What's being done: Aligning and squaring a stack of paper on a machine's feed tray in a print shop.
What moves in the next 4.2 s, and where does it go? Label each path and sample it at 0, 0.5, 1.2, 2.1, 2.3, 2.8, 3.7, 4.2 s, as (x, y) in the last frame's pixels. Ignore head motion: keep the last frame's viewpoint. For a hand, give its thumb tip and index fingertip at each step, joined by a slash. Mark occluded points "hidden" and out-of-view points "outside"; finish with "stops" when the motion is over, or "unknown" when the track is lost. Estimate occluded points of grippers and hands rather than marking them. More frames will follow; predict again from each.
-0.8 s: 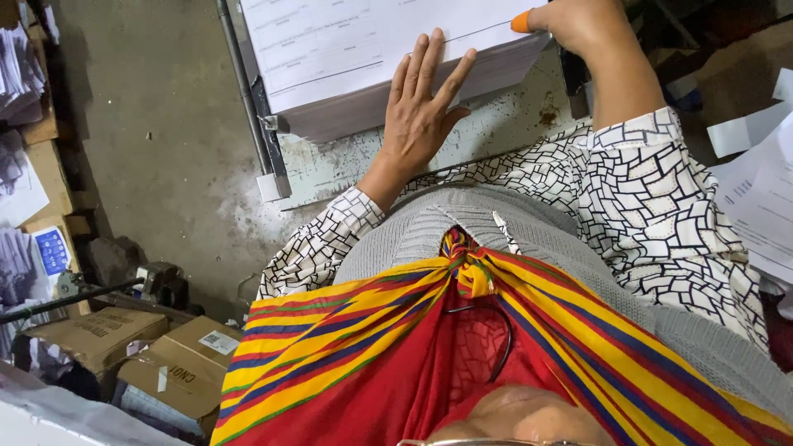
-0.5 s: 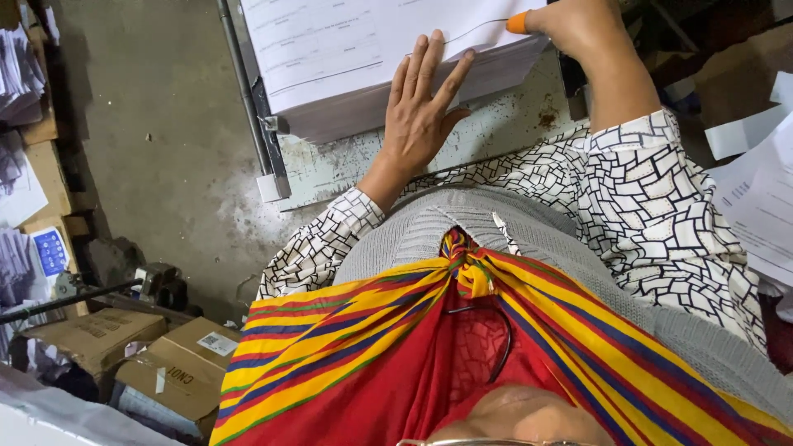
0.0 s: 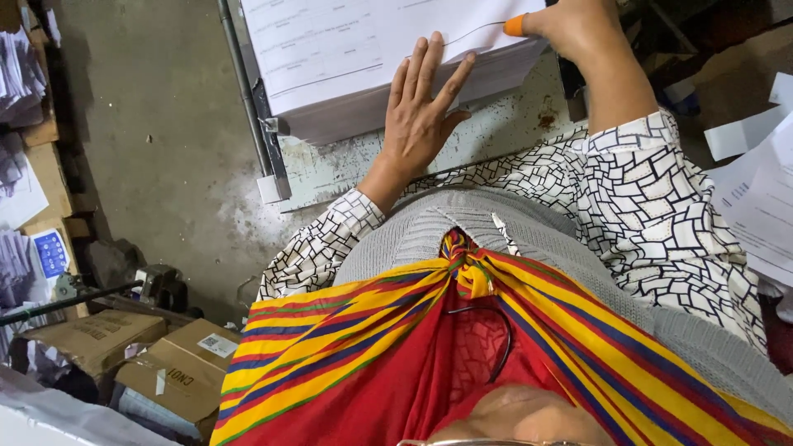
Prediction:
left hand: (464, 102)/(468, 58) (471, 110)/(470, 58) stops

